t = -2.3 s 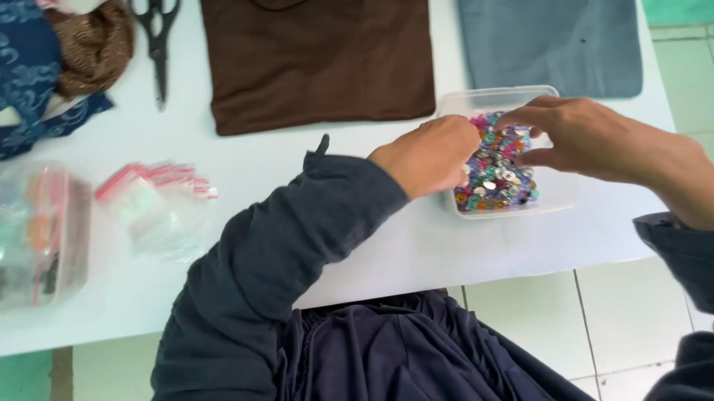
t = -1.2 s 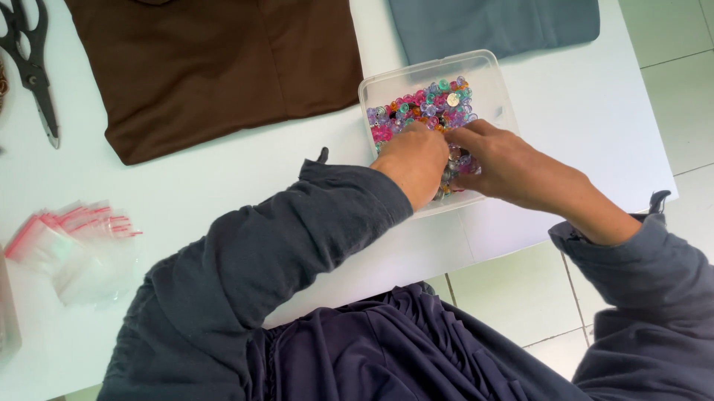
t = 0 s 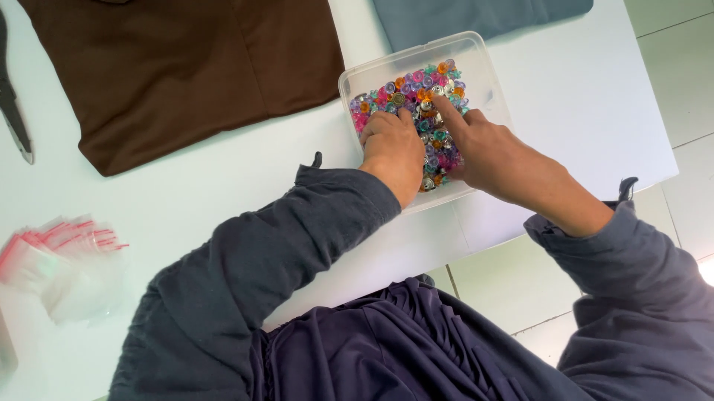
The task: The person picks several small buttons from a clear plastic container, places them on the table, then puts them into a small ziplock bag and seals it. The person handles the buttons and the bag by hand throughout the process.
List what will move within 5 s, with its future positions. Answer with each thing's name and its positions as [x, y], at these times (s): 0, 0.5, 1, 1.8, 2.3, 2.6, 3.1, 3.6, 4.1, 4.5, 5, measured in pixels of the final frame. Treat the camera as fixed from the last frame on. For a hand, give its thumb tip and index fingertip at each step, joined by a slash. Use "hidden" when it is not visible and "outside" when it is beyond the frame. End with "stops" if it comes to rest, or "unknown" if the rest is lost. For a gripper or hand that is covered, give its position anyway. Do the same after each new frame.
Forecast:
small dark metallic button: hidden hidden hidden hidden hidden hidden hidden hidden [423, 174] [402, 181] [281, 206]
left hand: [403, 147]/[408, 119] [416, 142]/[433, 94] [411, 133]/[456, 132] [409, 155]/[412, 154] [410, 152]/[415, 152] [412, 160]/[417, 159] [416, 169]/[414, 157] [409, 160]/[413, 158] [413, 168]/[420, 172] [392, 185]/[399, 170] [273, 212]/[278, 196]
right hand: [454, 176]/[438, 105] [438, 151]/[435, 91] [462, 131]/[442, 106] [443, 165]/[435, 150] [443, 167]/[427, 152] [430, 165]/[423, 153] [430, 149]/[429, 141] [435, 172]/[433, 162] [432, 165]/[441, 178] [408, 182]/[408, 171] [293, 204]/[286, 198]

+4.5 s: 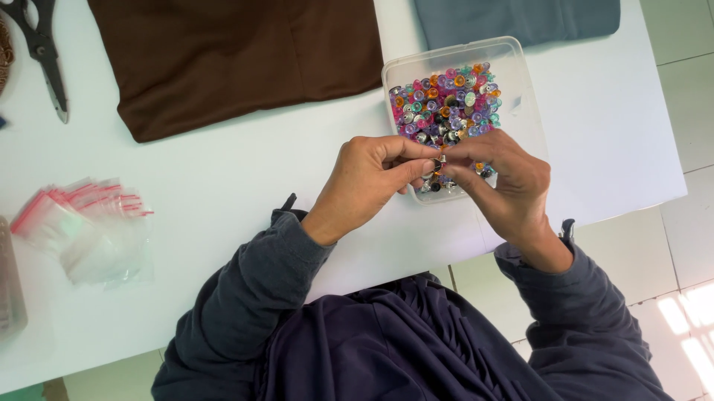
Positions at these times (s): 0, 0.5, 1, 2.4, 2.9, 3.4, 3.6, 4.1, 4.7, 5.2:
small dark metallic button: [438, 164] [317, 178] [262, 190] [261, 188] [261, 188] hidden hidden hidden [277, 188] [272, 187]
small dark metallic button: hidden hidden hidden hidden hidden [362, 157] [294, 186] [263, 193] stops
left hand: [429, 166]/[435, 154] [310, 183]/[316, 168] [259, 196]/[258, 191] [419, 134]/[420, 141] [417, 142]/[411, 148] [359, 152]/[358, 162] [286, 186]/[290, 189] [259, 193]/[261, 186] stops
right hand: [443, 166]/[446, 155] [328, 179]/[323, 171] [271, 192]/[261, 191] [444, 155]/[441, 149] [428, 157]/[434, 142] [360, 155]/[362, 149] [304, 183]/[297, 177] [287, 184]/[275, 185] [276, 192]/[268, 187] [281, 191]/[256, 171]

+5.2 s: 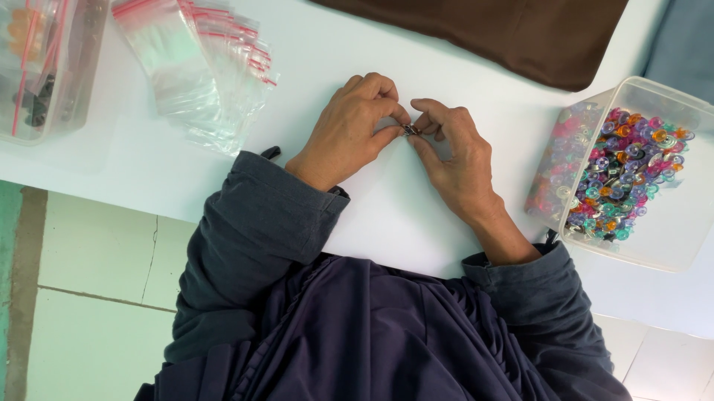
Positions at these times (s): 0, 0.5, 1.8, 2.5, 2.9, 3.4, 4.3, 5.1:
small black and silver button: hidden hidden hidden [589, 182] [505, 152] [440, 145] [422, 133] [427, 133]
left hand: [399, 128]/[400, 125] [424, 119]/[434, 112] [579, 190]/[568, 197] [574, 175]/[552, 188] [497, 155]/[495, 152] [425, 140]/[428, 143] [403, 141]/[407, 119] [567, 180]/[572, 198]
right hand: [416, 139]/[417, 106] [451, 147]/[447, 124] [612, 205]/[628, 191] [584, 188]/[598, 174] [495, 158]/[507, 145] [449, 147]/[444, 135] [432, 141]/[434, 134] [607, 202]/[608, 192]

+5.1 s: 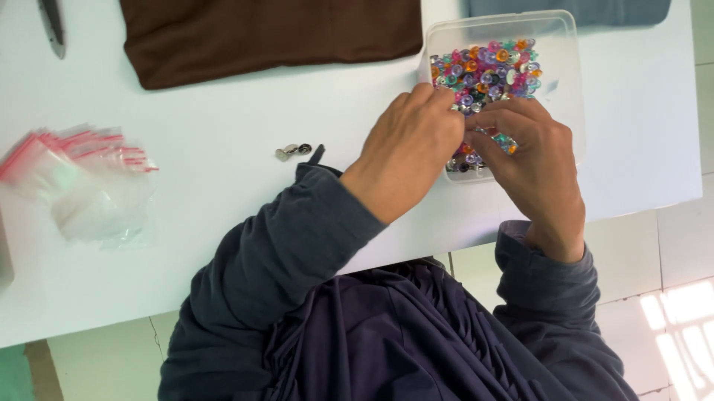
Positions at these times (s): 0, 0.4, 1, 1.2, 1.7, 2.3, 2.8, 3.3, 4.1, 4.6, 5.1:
small shiny silver button: hidden hidden [493, 116] [492, 115] [455, 108] [328, 142] [317, 145] stops
left hand: [431, 133]/[443, 146] [453, 134]/[460, 140] [483, 107]/[486, 118] [479, 109]/[486, 119] [451, 110]/[444, 126] [300, 152]/[306, 123] [310, 157]/[309, 140] [308, 155]/[306, 142] [447, 152]/[466, 166] [470, 121]/[478, 120] [460, 123]/[456, 127]
right hand: [471, 136]/[466, 127] [483, 153]/[474, 143] [505, 111]/[507, 94] [489, 125]/[502, 106] [447, 129]/[465, 96] [323, 143]/[325, 135] [318, 144]/[319, 138] [318, 146]/[318, 136] [533, 135]/[520, 125] [502, 146]/[497, 134] [502, 128]/[499, 129]

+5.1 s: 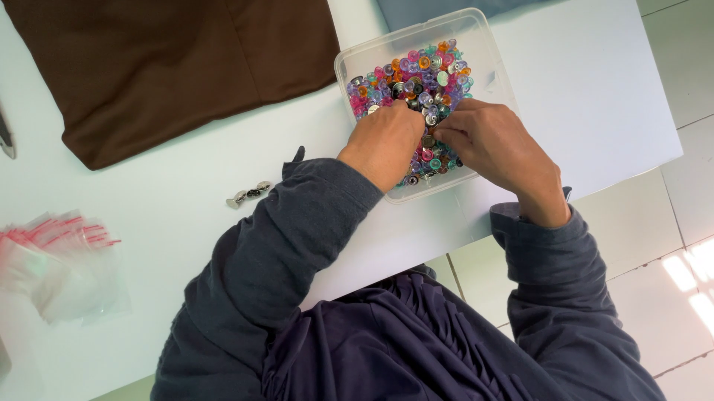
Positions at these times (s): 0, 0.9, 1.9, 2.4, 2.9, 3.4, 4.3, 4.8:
small dark metallic button: hidden hidden hidden [404, 116] [247, 180] [261, 208] [257, 207] [249, 212]
left hand: [401, 136]/[399, 141] [405, 139]/[402, 140] [396, 143]/[412, 139] [402, 128]/[387, 123] [214, 197]/[230, 194] [224, 221]/[217, 201] [241, 218]/[232, 213] [230, 217]/[223, 216]
right hand: [440, 135]/[440, 135] [446, 120]/[441, 131] [434, 130]/[423, 120] [401, 120]/[400, 121] [227, 189]/[227, 186] [253, 210]/[250, 211] [248, 207]/[252, 208] [250, 204]/[244, 201]

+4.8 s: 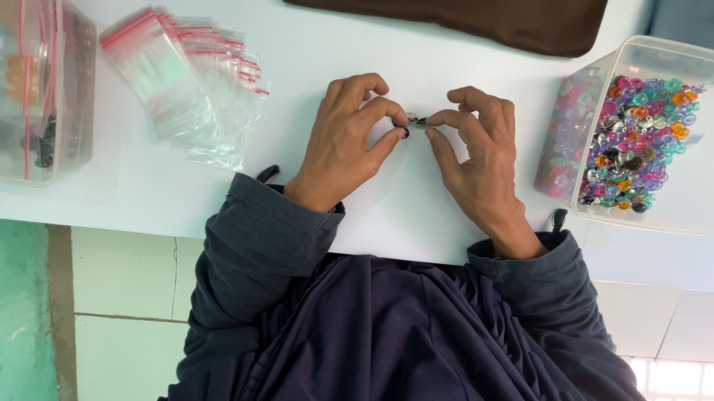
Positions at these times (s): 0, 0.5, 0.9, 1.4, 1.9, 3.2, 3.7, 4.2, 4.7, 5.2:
small dark metallic button: hidden hidden hidden hidden [653, 123] [587, 131] [435, 139] [418, 135] [413, 132] [417, 128]
left hand: [400, 129]/[401, 124] [563, 144]/[578, 138] [610, 107]/[625, 123] [624, 104]/[601, 117] [634, 110]/[619, 110] [620, 108]/[547, 154] [397, 138]/[408, 120] [401, 129]/[402, 125] [404, 129]/[402, 120] [412, 127]/[399, 114]
right hand: [434, 127]/[435, 122] [603, 161]/[612, 153] [696, 132]/[681, 112] [648, 127]/[635, 119] [668, 135]/[656, 127] [582, 133]/[590, 118] [434, 143]/[445, 133] [420, 136]/[429, 130] [416, 133]/[426, 128] [448, 128]/[455, 116]

